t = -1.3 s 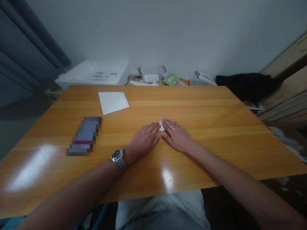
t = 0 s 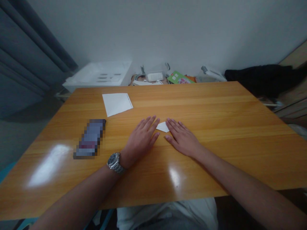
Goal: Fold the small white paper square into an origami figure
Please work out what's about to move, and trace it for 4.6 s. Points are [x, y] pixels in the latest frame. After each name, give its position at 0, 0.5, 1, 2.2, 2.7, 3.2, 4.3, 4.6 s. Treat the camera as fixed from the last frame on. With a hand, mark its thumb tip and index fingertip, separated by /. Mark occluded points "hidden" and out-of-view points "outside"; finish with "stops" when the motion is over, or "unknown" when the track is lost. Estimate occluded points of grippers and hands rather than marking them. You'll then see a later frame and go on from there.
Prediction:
folded white origami paper: [165, 127] [165, 128] [165, 132] [168, 132] [167, 130] [165, 132] stops
left hand: [158, 134]/[159, 121] [160, 136]/[162, 128] [160, 135]/[161, 131] [160, 138]/[164, 134] [161, 139]/[164, 132] [162, 137]/[164, 128] [162, 134]/[160, 134] [160, 136]/[162, 130]
right hand: [166, 137]/[165, 122] [170, 135]/[165, 126] [172, 135]/[167, 131] [174, 129]/[172, 128] [172, 131]/[170, 128] [171, 135]/[164, 131] [170, 137]/[164, 132] [169, 138]/[163, 133]

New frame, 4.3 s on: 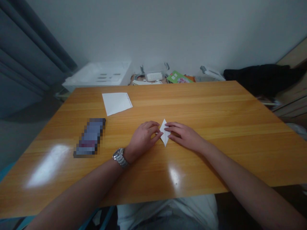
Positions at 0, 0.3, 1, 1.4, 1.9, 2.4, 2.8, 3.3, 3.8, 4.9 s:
left hand: [162, 133]/[160, 133] [159, 135]/[162, 129] [160, 137]/[163, 130] [163, 140]/[165, 139] [164, 145]/[165, 143] [164, 145]/[165, 144] [164, 140]/[163, 140] [164, 143]/[163, 135] [161, 136]/[161, 134] [159, 129]/[157, 130]
right hand: [170, 136]/[163, 131] [169, 136]/[163, 131] [170, 137]/[169, 137] [170, 138]/[167, 139] [170, 139]/[167, 139] [170, 139]/[167, 139] [168, 146]/[165, 138] [169, 138]/[163, 136] [168, 137]/[164, 134] [167, 129]/[169, 131]

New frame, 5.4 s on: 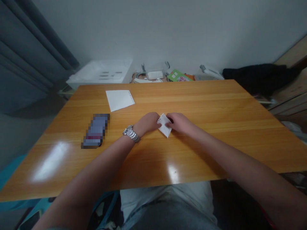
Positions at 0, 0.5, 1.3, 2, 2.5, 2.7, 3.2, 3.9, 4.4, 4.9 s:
left hand: [159, 124]/[158, 125] [159, 123]/[158, 119] [162, 121]/[160, 118] [161, 124]/[160, 121] [166, 121]/[164, 122] [166, 121]/[164, 122] [166, 122]/[167, 121] [166, 125]/[165, 124] [166, 125]/[165, 121] [166, 121]/[164, 124]

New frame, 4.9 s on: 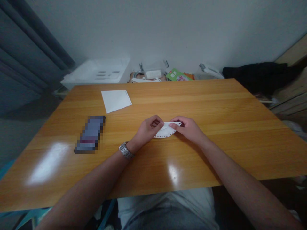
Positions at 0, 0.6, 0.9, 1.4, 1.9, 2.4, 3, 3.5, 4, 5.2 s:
right hand: [170, 125]/[170, 125] [171, 123]/[170, 126] [172, 124]/[170, 128] [171, 126]/[169, 131] [169, 129]/[169, 132] [172, 125]/[173, 127] [168, 129]/[168, 131] stops

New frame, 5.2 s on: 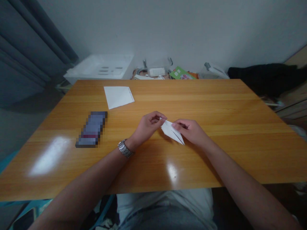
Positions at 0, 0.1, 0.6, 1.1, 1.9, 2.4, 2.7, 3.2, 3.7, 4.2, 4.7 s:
left hand: [167, 120]/[166, 120] [166, 120]/[165, 120] [169, 127]/[168, 128] [166, 121]/[167, 115] [166, 123]/[166, 121] [168, 126]/[167, 127] [167, 123]/[167, 123] [164, 122]/[166, 122] [167, 125]/[166, 127] [167, 125]/[166, 127] [165, 126]/[163, 126]
right hand: [172, 125]/[171, 130] [173, 125]/[172, 130] [172, 129]/[170, 132] [173, 125]/[172, 130] [175, 124]/[174, 129] [173, 127]/[172, 130] [175, 125]/[174, 128] [176, 125]/[175, 129] [176, 128]/[175, 131] [181, 126]/[179, 129] [183, 126]/[182, 129]

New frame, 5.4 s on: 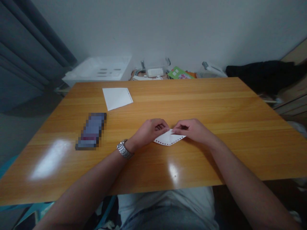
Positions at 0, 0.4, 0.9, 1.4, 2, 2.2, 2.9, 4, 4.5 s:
folded white origami paper: [169, 137] [167, 134] [163, 121] [168, 121] [166, 124] [165, 124] [170, 129] stops
left hand: [169, 129]/[168, 130] [166, 126]/[165, 128] [161, 118]/[158, 119] [164, 120]/[159, 122] [168, 125]/[163, 120] [167, 125]/[163, 119] [168, 126]/[167, 126] [165, 122]/[164, 124] [168, 127]/[166, 123]
right hand: [173, 132]/[173, 133] [180, 127]/[180, 129] [178, 121]/[175, 125] [173, 123]/[170, 121] [170, 128]/[166, 119] [169, 128]/[166, 119] [172, 125]/[168, 126] [171, 125]/[168, 124] [170, 127]/[167, 124]

